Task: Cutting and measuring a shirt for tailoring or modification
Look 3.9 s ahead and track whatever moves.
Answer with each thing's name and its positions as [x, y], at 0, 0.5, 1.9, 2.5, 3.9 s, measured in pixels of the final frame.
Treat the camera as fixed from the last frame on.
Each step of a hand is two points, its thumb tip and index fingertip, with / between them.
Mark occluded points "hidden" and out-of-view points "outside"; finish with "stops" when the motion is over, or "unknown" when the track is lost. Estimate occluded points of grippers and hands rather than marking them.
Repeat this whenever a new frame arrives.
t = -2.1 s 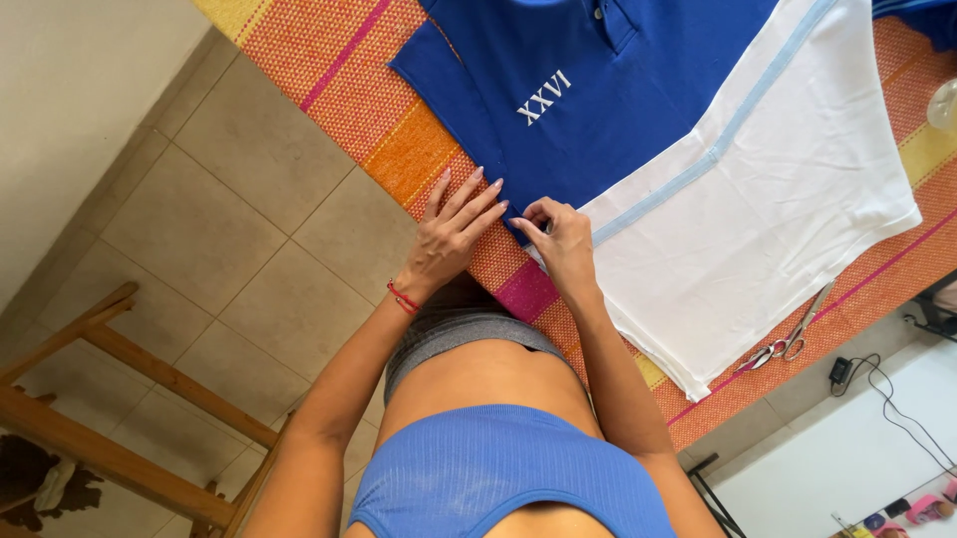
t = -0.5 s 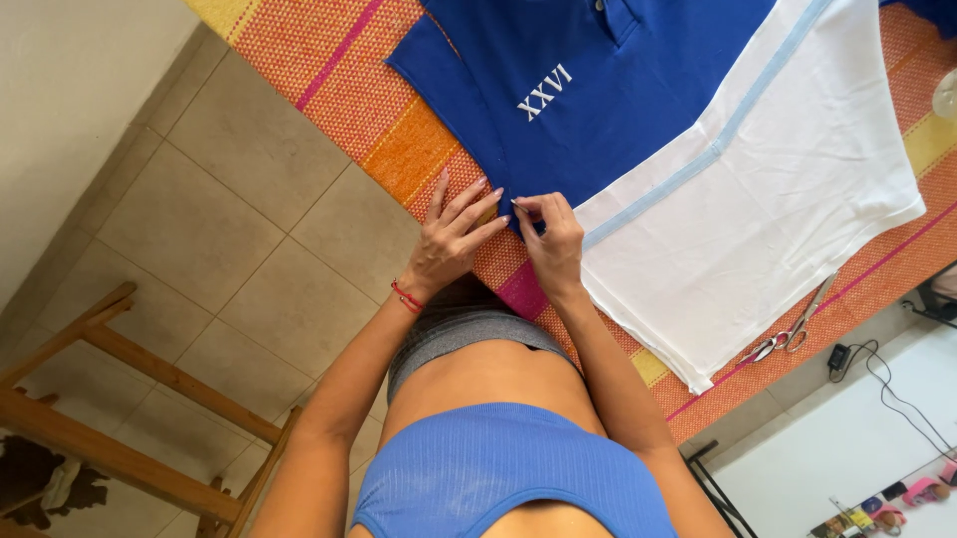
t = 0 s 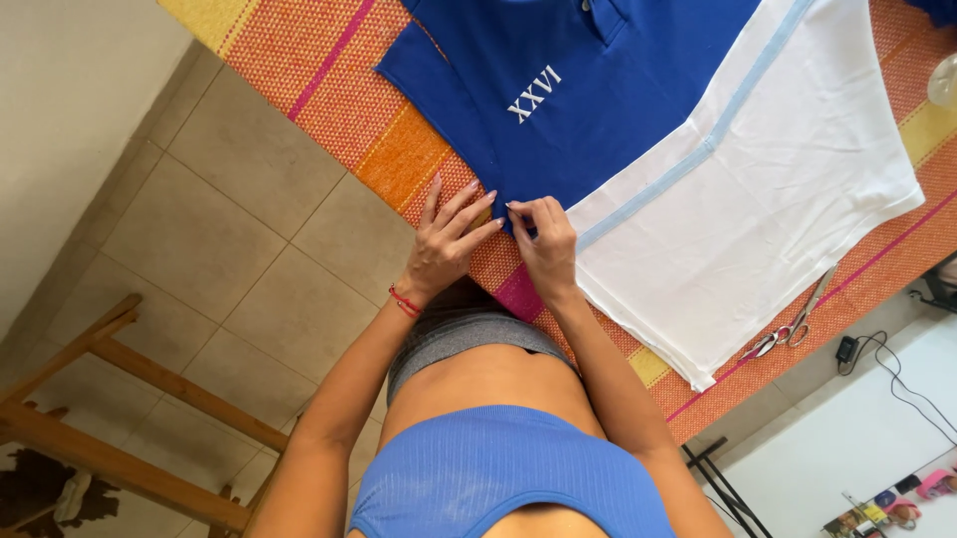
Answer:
fabric strip with wide curved blue end: [511, 229] [525, 240] [528, 247] [534, 254] [499, 273]
left hand: [484, 227]/[506, 221] [484, 225]/[510, 219] [501, 231]/[529, 232] [504, 233]/[530, 233] [500, 274]/[506, 271]
right hand: [514, 212]/[516, 210] [536, 227]/[538, 226] [549, 241]/[551, 242] [576, 253]/[578, 253] [553, 309]/[557, 304]

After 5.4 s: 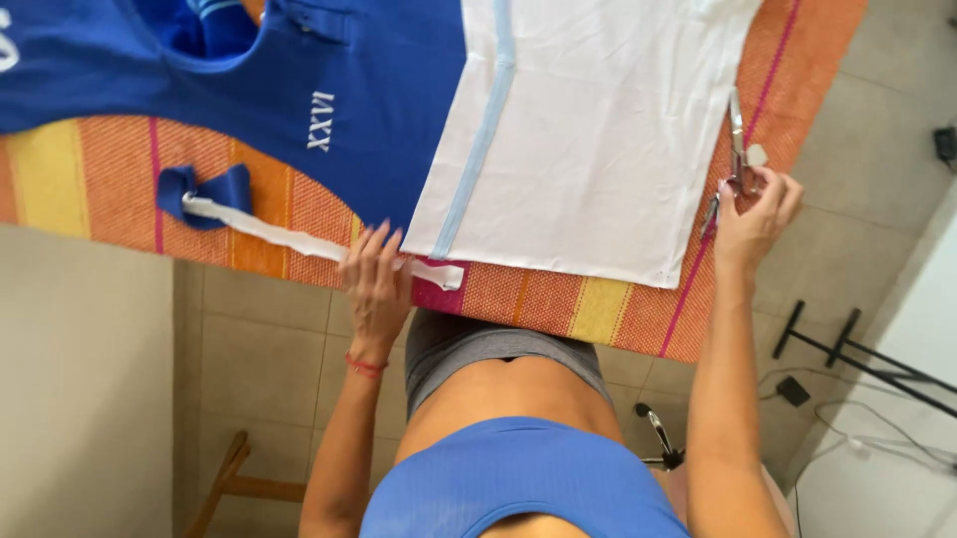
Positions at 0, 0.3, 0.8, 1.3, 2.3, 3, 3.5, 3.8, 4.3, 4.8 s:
metal tailoring scissors: [737, 161] [741, 164] [740, 167] [740, 167] [744, 133] [812, 14] [766, 259] [786, 293] [738, 281] [722, 280]
fabric strip with wide curved blue end: [269, 230] [269, 230] [280, 239] [468, 290] stops
left hand: [412, 260]/[403, 235] [498, 278]/[515, 251] [306, 261]/[295, 238] [329, 253]/[314, 216] [651, 333]/[639, 311] [654, 278]/[635, 272] [674, 276]/[657, 271] [670, 275]/[659, 269] [680, 281]/[673, 277] [679, 282]/[671, 277]
right hand: [724, 182]/[753, 174] [722, 194]/[750, 187] [435, 288]/[436, 265] [634, 226]/[639, 214] [733, 118]/[748, 113] outside/[796, 1] [769, 262]/[752, 270] [812, 291]/[757, 296] [753, 305]/[743, 294] [729, 303]/[727, 289]

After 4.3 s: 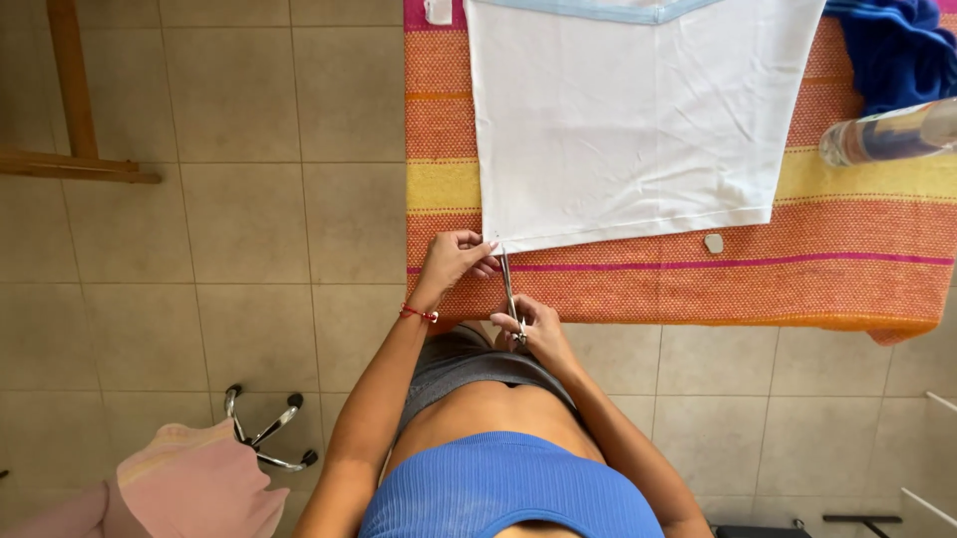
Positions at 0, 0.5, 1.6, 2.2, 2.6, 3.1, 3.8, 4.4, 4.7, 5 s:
metal tailoring scissors: [510, 293] [504, 287] [505, 283] [504, 275] [503, 272] [502, 264] [499, 248] [493, 241] [497, 228] [497, 225]
right hand: [490, 318]/[495, 312] [483, 304]/[493, 304] [483, 297]/[495, 303] [478, 289]/[492, 294] [474, 285]/[490, 292] [478, 279]/[494, 289] [473, 264]/[485, 274] [471, 252]/[482, 264] [475, 242]/[483, 252] [473, 240]/[484, 251]

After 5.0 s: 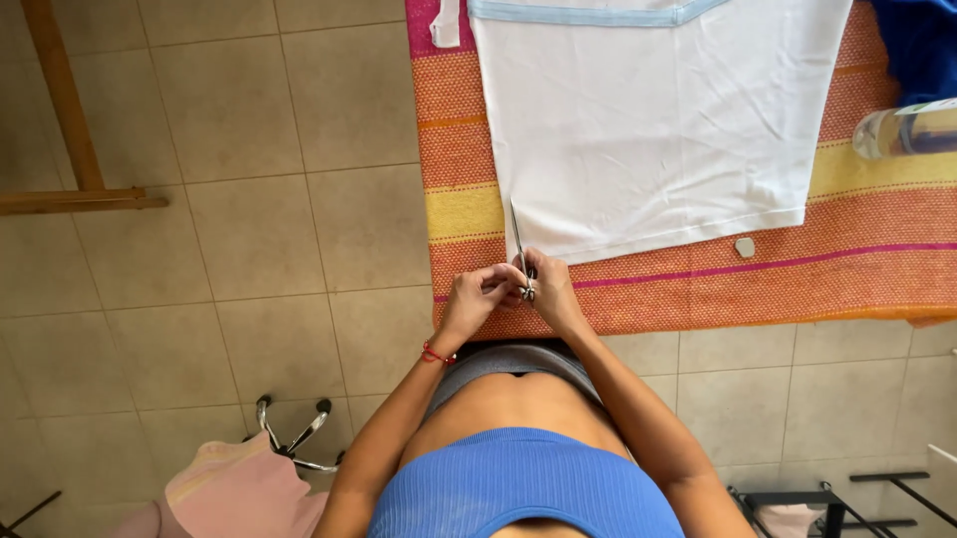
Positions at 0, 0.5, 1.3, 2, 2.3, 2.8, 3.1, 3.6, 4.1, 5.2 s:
metal tailoring scissors: [522, 256] [521, 242] [518, 222] [514, 200] [515, 197] [512, 183] [509, 171] [506, 158] [503, 146] [496, 118]
thin white fabric strip with small blue tip: [511, 251] [511, 244] [512, 257] [512, 251] [512, 251] [511, 244] [508, 238] [506, 229] [505, 223] [504, 214]
right hand: [499, 272]/[511, 280] [484, 258]/[503, 269] [486, 234]/[506, 246] [489, 207]/[505, 220] [488, 205]/[504, 219] [484, 190]/[502, 204] [485, 174]/[502, 190] [479, 162]/[497, 181] [473, 151]/[491, 170] [468, 121]/[489, 145]

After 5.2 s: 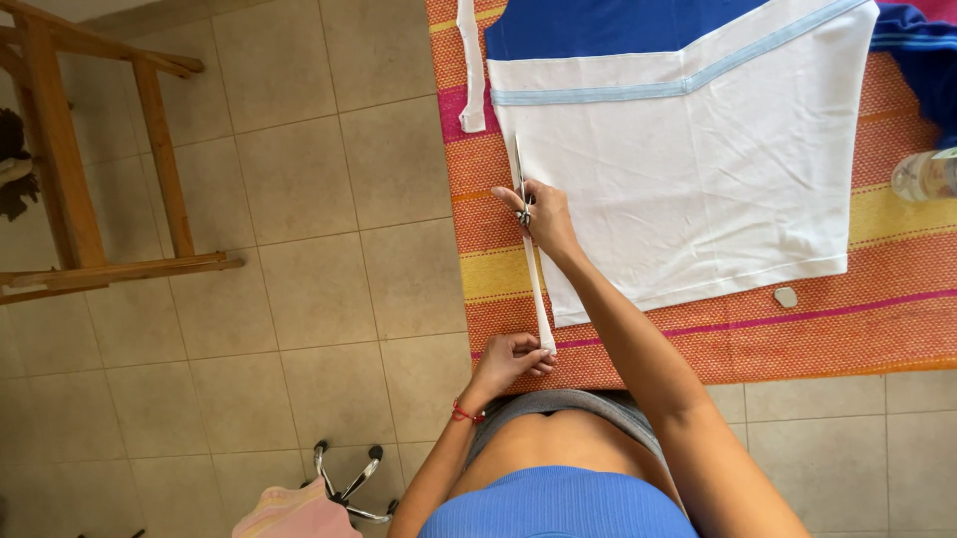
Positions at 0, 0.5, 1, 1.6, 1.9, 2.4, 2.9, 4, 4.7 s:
metal tailoring scissors: [522, 187] [520, 174] [520, 158] [516, 139] [519, 141] [515, 144] [516, 134] [513, 120] [512, 99]
thin white fabric strip with small blue tip: [534, 272] [534, 267] [532, 258] [530, 248] [523, 223] [518, 224] [518, 219] [520, 217] [517, 211]
left hand: [548, 353]/[549, 351] [548, 354]/[551, 352] [547, 356]/[549, 355] [548, 360]/[548, 356] [516, 314]/[516, 310] [497, 93]/[491, 100] [505, 94]/[500, 100] stops
right hand: [496, 191]/[516, 210] [494, 175]/[515, 196] [490, 158]/[512, 180] [487, 139]/[509, 165] [488, 141]/[509, 164] [487, 144]/[508, 170] [484, 136]/[508, 161] [485, 125]/[501, 144] [484, 102]/[500, 127]

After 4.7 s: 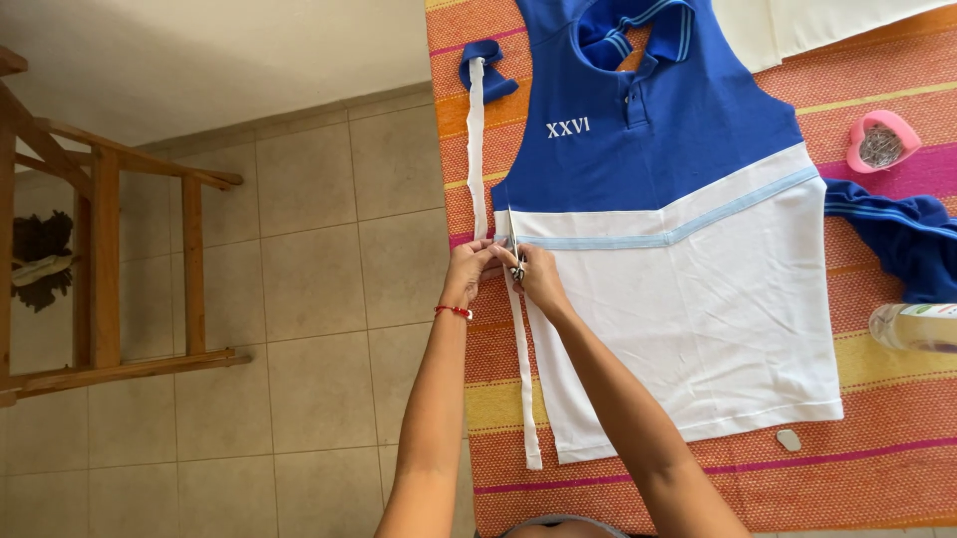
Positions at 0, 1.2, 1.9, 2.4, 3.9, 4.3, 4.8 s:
metal tailoring scissors: [514, 248] [514, 236] [512, 218] [512, 209] [932, 443] [912, 458] [912, 458]
fabric strip with wide curved blue end: [476, 123] [476, 123] [476, 123] [476, 123] [476, 123] [528, 313] outside
thin white fabric strip with small blue tip: [520, 338] [523, 335] [523, 330] [523, 326] [502, 340] [564, 485] outside
left hand: [507, 241]/[504, 241] [505, 243]/[503, 243] [508, 246]/[504, 244] [507, 248]/[505, 245] [492, 245]/[475, 237] [558, 502]/[552, 505] outside
right hand: [490, 251]/[504, 270] [495, 238]/[511, 256] [485, 219]/[506, 240] [486, 211]/[505, 230] [885, 445]/[950, 450] [666, 470]/[684, 429] outside

